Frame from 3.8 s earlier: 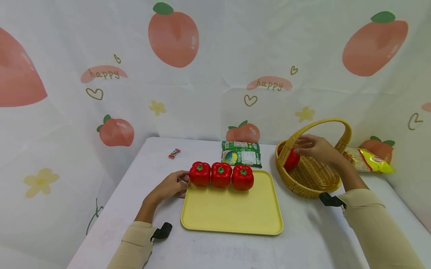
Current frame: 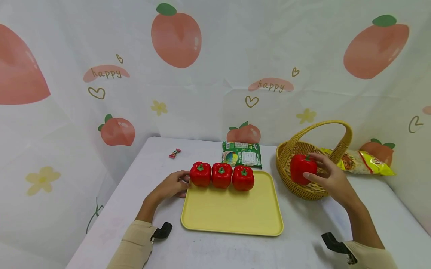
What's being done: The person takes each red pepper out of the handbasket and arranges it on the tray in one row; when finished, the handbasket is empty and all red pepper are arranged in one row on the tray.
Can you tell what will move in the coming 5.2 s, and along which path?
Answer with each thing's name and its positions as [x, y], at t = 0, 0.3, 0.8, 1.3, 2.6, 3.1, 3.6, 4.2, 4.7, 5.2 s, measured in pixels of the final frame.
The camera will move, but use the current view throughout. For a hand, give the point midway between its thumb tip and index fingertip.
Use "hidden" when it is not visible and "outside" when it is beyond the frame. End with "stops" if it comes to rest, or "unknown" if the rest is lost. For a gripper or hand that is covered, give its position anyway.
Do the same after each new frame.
red bell pepper: [303, 170] [303, 170] [300, 170] [286, 173] [267, 181] stops
right hand: [307, 164] [307, 165] [304, 166] [288, 172] [267, 182] [266, 182] [266, 182] [267, 181] [282, 176] [339, 171]

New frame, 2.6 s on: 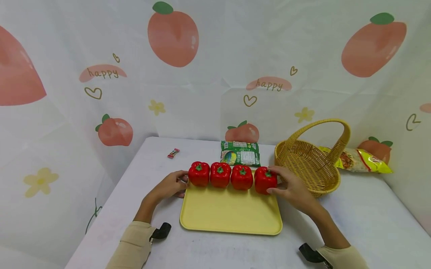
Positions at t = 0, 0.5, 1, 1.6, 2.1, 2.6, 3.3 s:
right hand: [266, 181] [265, 181] [264, 181] [265, 180] [280, 175] [337, 169] [352, 151]

